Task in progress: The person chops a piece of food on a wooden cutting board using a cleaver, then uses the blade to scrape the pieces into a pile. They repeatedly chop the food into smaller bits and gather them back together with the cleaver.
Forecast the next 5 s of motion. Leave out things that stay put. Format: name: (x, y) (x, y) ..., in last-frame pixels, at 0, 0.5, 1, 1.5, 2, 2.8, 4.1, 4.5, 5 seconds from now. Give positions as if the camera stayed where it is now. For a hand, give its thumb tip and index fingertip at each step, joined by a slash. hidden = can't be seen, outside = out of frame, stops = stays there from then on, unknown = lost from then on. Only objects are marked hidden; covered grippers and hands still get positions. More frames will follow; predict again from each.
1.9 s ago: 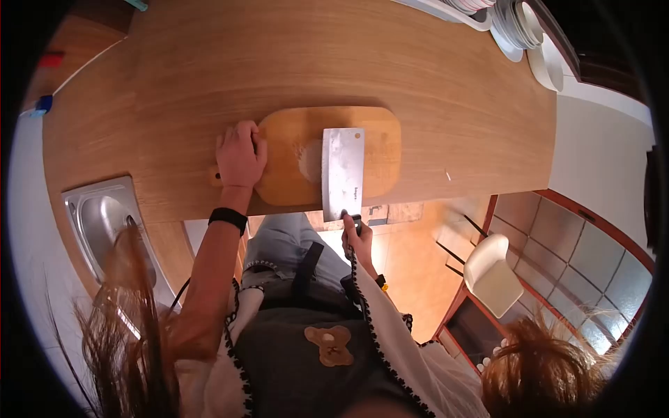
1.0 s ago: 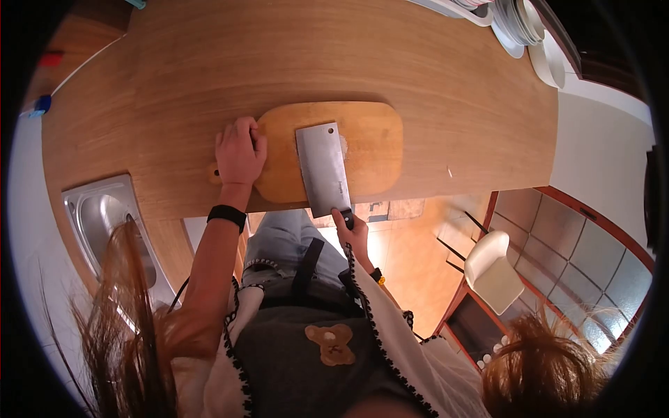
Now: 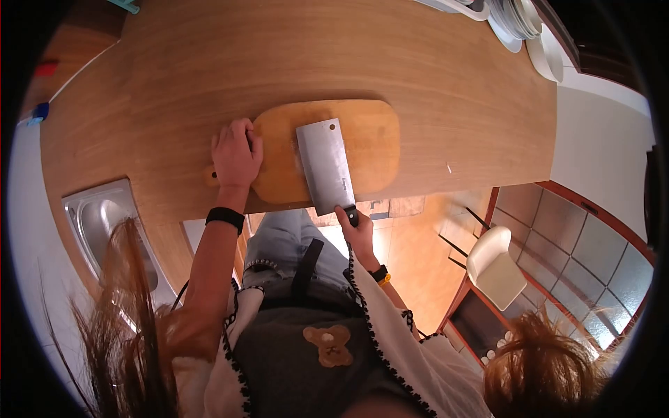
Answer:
steel cleaver with black handle: (327, 172) (338, 171) (356, 172) (315, 174) (334, 172) (385, 160) (314, 155) stops
right hand: (336, 209)/(341, 220) (342, 208)/(346, 224) (351, 208)/(351, 225) (325, 212)/(332, 224) (339, 208)/(342, 223) (365, 221)/(372, 220) (372, 140)/(371, 131) (362, 138)/(362, 129) (370, 136)/(369, 125)

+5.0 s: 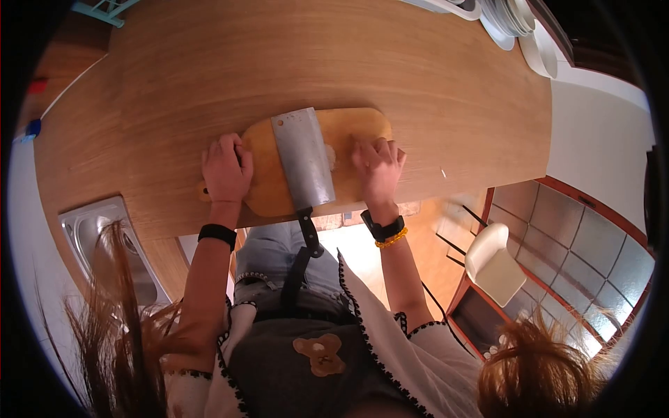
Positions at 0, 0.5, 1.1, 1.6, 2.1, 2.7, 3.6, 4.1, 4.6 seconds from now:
steel cleaver with black handle: (304, 168) (304, 168) (304, 168) (304, 168) (304, 168) (304, 168) (305, 169) (368, 176) (322, 173)
right hand: (361, 146)/(359, 135) (364, 147)/(366, 136) (356, 157)/(357, 149) (357, 151)/(358, 139) (356, 161)/(355, 150) (362, 168)/(362, 164) (302, 237)/(325, 201) (337, 245)/(352, 216) (339, 210)/(341, 193)

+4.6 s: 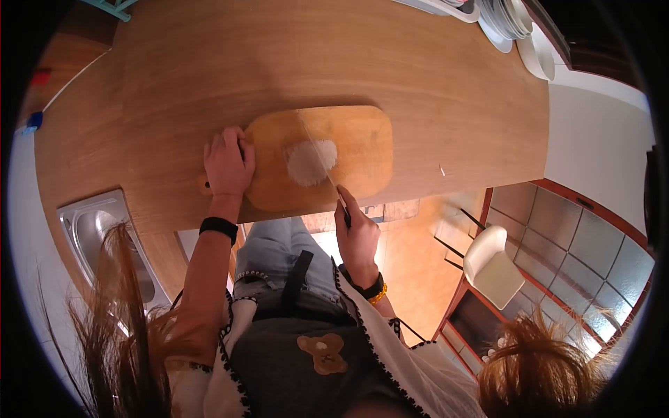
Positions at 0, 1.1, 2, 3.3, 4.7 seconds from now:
steel cleaver with black handle: (324, 167) (320, 162) (313, 173) (302, 191) (311, 190)
right hand: (341, 204)/(343, 187) (340, 200)/(341, 188) (336, 211)/(336, 198) (333, 232)/(334, 214) (338, 228)/(338, 218)

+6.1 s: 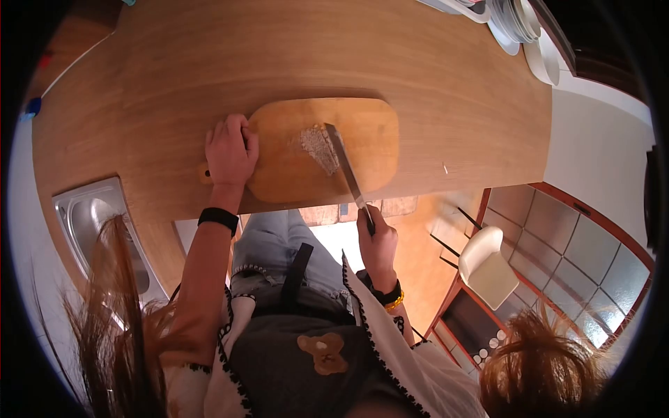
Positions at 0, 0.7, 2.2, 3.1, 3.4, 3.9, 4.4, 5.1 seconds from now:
steel cleaver with black handle: (346, 170) (369, 180) (337, 180) (330, 169) (324, 174) (321, 179) (317, 174) (335, 169)
right hand: (363, 215)/(363, 207) (370, 218)/(364, 228) (345, 230)/(349, 216) (352, 220)/(354, 210) (347, 218)/(349, 208) (344, 222)/(346, 209) (334, 221)/(336, 211) (351, 216)/(353, 213)

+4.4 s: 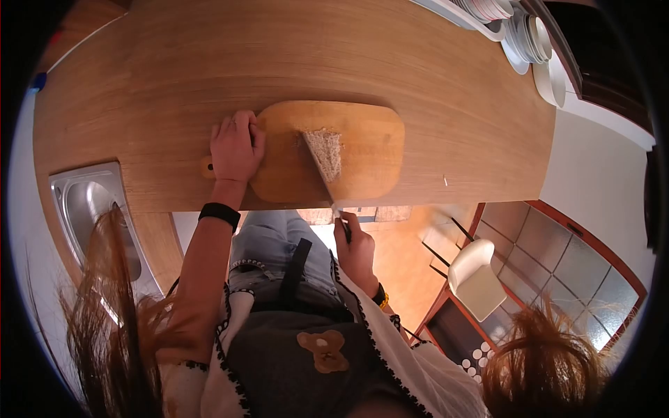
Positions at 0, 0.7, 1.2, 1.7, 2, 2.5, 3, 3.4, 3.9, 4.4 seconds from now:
steel cleaver with black handle: (322, 178) (341, 173) (350, 177) (376, 169) (366, 127) (352, 152) (396, 165) (381, 178) (332, 178) (303, 171)
pile of pale minced food: (326, 153) (326, 153) (326, 153) (326, 153) (326, 153) (332, 170) (332, 159) stops
right hand: (336, 225)/(338, 216) (353, 222)/(355, 219) (359, 226)/(361, 221) (385, 208)/(384, 209) (405, 153)/(404, 145) (400, 153)/(384, 143) (388, 203)/(383, 211) (365, 216)/(362, 213) (333, 212)/(330, 223) (311, 216)/(315, 209)

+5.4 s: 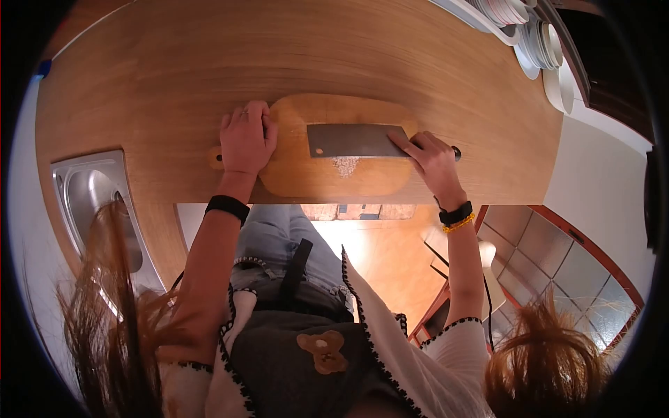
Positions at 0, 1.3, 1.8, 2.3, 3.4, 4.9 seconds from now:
steel cleaver with black handle: (366, 141) (349, 165) (396, 167) (372, 157) (331, 155) (362, 125)
pile of pale minced food: (344, 164) (351, 155) (351, 155) (346, 156) (347, 153) (346, 149)
right hand: (411, 152)/(393, 133) (357, 214)/(362, 197) (369, 223)/(387, 202) (336, 213)/(358, 193) (331, 219)/(341, 190) (403, 141)/(406, 137)

